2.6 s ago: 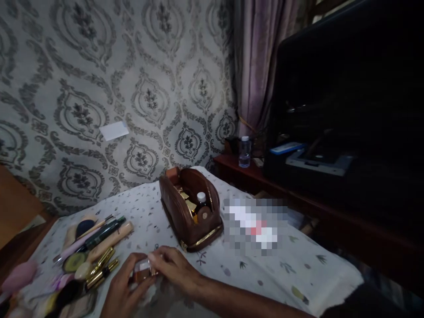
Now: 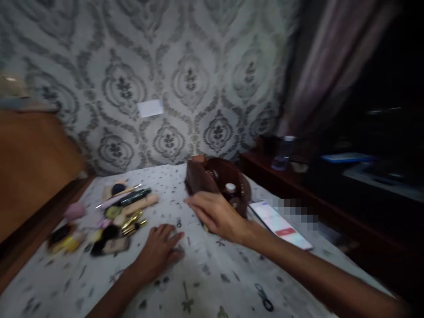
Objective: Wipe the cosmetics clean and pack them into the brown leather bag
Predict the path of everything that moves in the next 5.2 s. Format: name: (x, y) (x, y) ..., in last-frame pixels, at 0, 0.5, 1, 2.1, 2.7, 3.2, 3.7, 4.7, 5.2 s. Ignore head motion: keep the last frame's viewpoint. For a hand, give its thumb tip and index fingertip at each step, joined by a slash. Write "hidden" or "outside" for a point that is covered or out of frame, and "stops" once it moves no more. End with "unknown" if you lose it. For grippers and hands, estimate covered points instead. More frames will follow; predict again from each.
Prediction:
cream cosmetic tube with gold cap: (107, 193) (107, 193) (107, 193) (107, 193) (103, 196) (100, 199) stops
left hand: (179, 250)/(184, 237) (139, 247)/(147, 245) (88, 205)/(87, 208) (85, 202)/(80, 201) (107, 192)/(103, 189) (106, 184)/(104, 181) (124, 182)/(122, 179) (100, 193)/(99, 191) (69, 221)/(68, 221)
right hand: (192, 204)/(182, 203) (155, 236)/(155, 234) (155, 240)/(155, 243) (156, 239)/(156, 247) (157, 239)/(157, 247) (160, 239)/(158, 246) (159, 239)/(158, 247) (157, 241)/(157, 249) (156, 242)/(156, 249)

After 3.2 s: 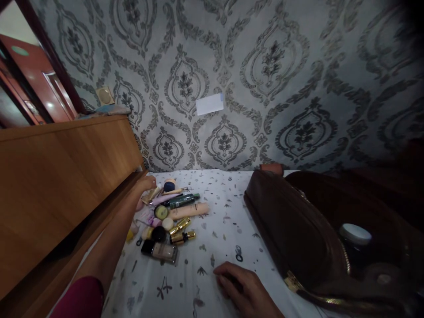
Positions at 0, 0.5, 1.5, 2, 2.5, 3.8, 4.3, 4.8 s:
white wipe: hidden hidden hidden hidden hidden hidden (197, 303) outside
square gold and black compact: (120, 221) (120, 221) (120, 221) (120, 221) (120, 221) (213, 279) (220, 291) (226, 290)
left hand: (158, 181)/(157, 178) (173, 182)/(171, 178) (153, 190)/(152, 188) (129, 211)/(128, 210) (118, 235)/(128, 218) (194, 314)/(202, 278) (203, 312)/(197, 269) outside/(216, 277)
right hand: (217, 274)/(213, 280) (217, 274)/(213, 283) (217, 279)/(213, 286) (216, 280)/(213, 286) (216, 283)/(212, 285) (225, 315)/(215, 250) outside/(220, 289) outside

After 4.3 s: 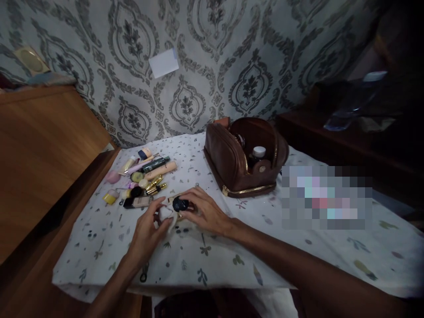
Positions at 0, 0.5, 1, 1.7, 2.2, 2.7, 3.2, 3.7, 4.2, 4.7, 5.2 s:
white wipe: (166, 215) (179, 216) (177, 219) (176, 214) (178, 210) (158, 202) (162, 200) (174, 193) (187, 192) (192, 208) (170, 220)
left hand: (170, 217)/(165, 199) (182, 221)/(176, 197) (185, 223)/(181, 196) (162, 205)/(165, 205) (179, 211)/(172, 211) (162, 199)/(158, 194) (166, 198)/(168, 194) (177, 192)/(180, 188) (185, 195)/(194, 190) (186, 209)/(202, 206) (163, 222)/(181, 216)
right hand: (181, 213)/(178, 202) (183, 206)/(188, 213) (178, 225)/(172, 216) (187, 213)/(179, 212) (187, 210)/(186, 210) (187, 211)/(184, 186) (187, 220)/(181, 193) (186, 221)/(185, 178) (186, 221)/(188, 175) (189, 219)/(186, 177) (190, 219)/(183, 186)

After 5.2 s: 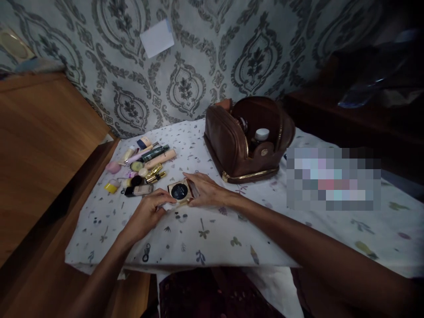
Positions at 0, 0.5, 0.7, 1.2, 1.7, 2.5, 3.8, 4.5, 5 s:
white wipe: (168, 206) (161, 192) (160, 185) (161, 202) (166, 203) (185, 177) (170, 191) (165, 193) (162, 194)
left hand: (162, 208)/(179, 203) (166, 191)/(170, 187) (166, 184)/(168, 180) (165, 202)/(168, 196) (162, 204)/(172, 197) (182, 178)/(191, 174) (165, 191)/(175, 186) (182, 181)/(194, 178) (165, 193)/(168, 188)
right hand: (189, 205)/(182, 173) (190, 205)/(180, 180) (189, 205)/(180, 179) (189, 204)/(180, 179) (189, 205)/(181, 172) (188, 206)/(186, 163) (188, 206)/(185, 165) (188, 205)/(187, 160) (188, 206)/(184, 164)

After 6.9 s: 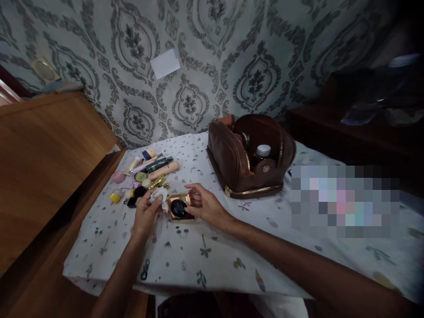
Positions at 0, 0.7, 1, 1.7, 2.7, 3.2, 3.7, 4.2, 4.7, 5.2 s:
white wipe: (160, 201) (163, 197) (169, 198) (168, 201) (173, 202) (176, 201) (163, 203) (168, 201) (186, 202) (165, 193)
square gold and black compact: (180, 208) (179, 201) (181, 203) (185, 204) (182, 204) (185, 203) (181, 206) (183, 206) (192, 208) (181, 200)
left hand: (164, 195)/(163, 191) (164, 195)/(166, 188) (169, 198)/(174, 189) (170, 199)/(172, 191) (168, 204)/(175, 193) (174, 200)/(180, 191) (167, 196)/(168, 191) (167, 199)/(172, 190) (181, 203)/(189, 191) (168, 189)/(170, 182)
right hand: (185, 209)/(183, 188) (185, 207)/(190, 209) (186, 210)/(185, 210) (186, 208)/(186, 205) (189, 210)/(188, 210) (189, 208)/(188, 205) (186, 209)/(183, 205) (193, 212)/(193, 213) (190, 211)/(190, 208) (189, 210)/(185, 203)

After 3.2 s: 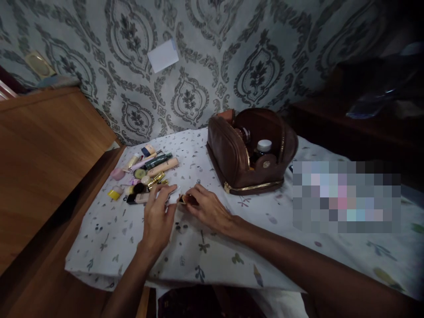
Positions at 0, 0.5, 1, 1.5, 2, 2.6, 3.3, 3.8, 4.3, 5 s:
white wipe: (174, 198) (161, 199) (166, 197) (184, 198) (163, 189) (169, 194) (167, 191) (167, 192) (185, 199) (175, 197)
square gold and black compact: (184, 200) (179, 202) (182, 202) (191, 204) (180, 196) (182, 198) (182, 197) (180, 197) (190, 206) (184, 202)
left hand: (172, 197)/(178, 187) (165, 193)/(166, 187) (165, 196)/(170, 186) (180, 199)/(187, 188) (166, 186)/(168, 179) (167, 194)/(172, 183) (169, 190)/(174, 179) (163, 194)/(170, 183) (175, 202)/(188, 189) (167, 199)/(177, 187)
right hand: (188, 204)/(187, 202) (184, 205)/(182, 201) (192, 208)/(192, 209) (188, 208)/(189, 204) (187, 206)/(184, 200) (187, 205)/(185, 202) (186, 200)/(185, 199) (185, 207)/(185, 206) (188, 208)/(186, 206) (185, 208)/(181, 201)

